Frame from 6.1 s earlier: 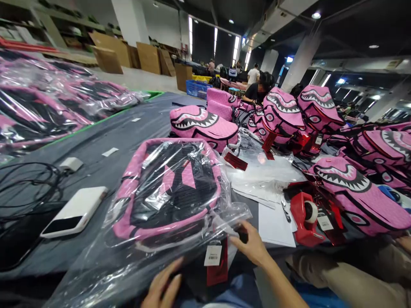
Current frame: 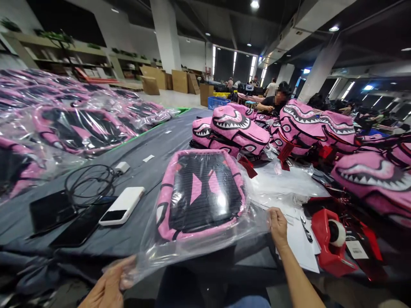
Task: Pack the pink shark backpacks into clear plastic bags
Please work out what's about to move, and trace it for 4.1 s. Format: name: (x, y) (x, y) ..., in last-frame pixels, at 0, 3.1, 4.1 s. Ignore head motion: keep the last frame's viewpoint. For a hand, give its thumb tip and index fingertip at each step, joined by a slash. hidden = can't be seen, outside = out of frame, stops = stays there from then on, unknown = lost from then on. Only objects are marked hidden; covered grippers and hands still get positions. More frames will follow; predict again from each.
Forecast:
clear plastic bag: (200, 210) (201, 202) (194, 204)
right hand: (272, 209)/(267, 213) (286, 239)/(285, 248) (226, 217)/(230, 213)

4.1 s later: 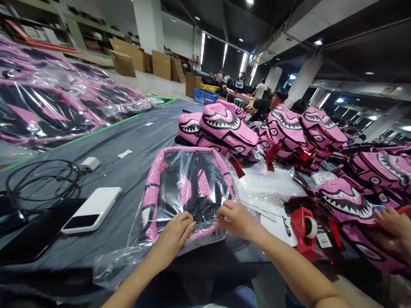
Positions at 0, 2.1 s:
left hand: (198, 220)/(191, 235) (157, 241)/(155, 241)
right hand: (215, 218)/(219, 213) (249, 235)/(248, 244)

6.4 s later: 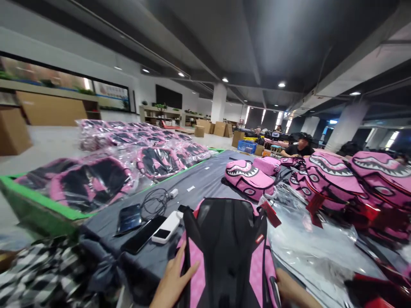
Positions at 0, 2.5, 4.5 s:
pink shark backpack: (226, 255) (228, 247) (220, 274)
right hand: (265, 265)/(268, 273) outside (235, 208)/(239, 203)

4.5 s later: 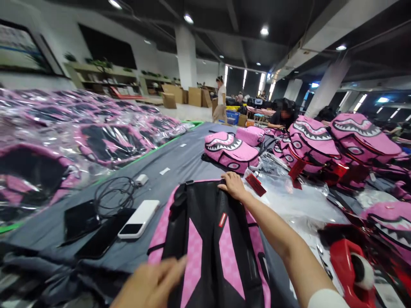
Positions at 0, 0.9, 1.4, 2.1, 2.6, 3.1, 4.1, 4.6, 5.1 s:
pink shark backpack: (207, 248) (209, 236) (210, 224) (206, 211) (204, 221) (205, 215) (205, 219) (201, 223) (201, 225)
small white tissue paper sheet: hidden hidden hidden hidden hidden hidden hidden (300, 273) outside
right hand: (217, 184)/(221, 178) (225, 203)/(221, 198) (218, 184)/(218, 183) (229, 185)/(225, 179) (207, 228)/(206, 225) (209, 215)/(209, 215) (205, 244)/(209, 243) (295, 269)/(301, 275) (300, 297)/(307, 300)

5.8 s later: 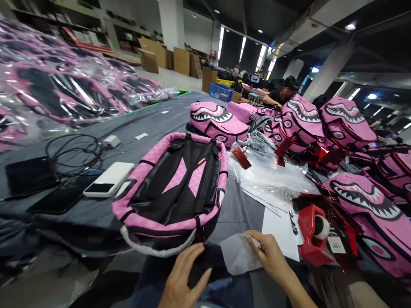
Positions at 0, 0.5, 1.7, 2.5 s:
small white tissue paper sheet: (240, 253) (237, 246) (202, 236) (196, 234)
left hand: (206, 269)/(206, 250) (197, 245)/(203, 232) (192, 233)/(195, 230) (187, 238)/(193, 233)
right hand: (244, 238)/(238, 242) (240, 232)/(233, 237) (198, 234)/(197, 235) (194, 241)/(188, 238)

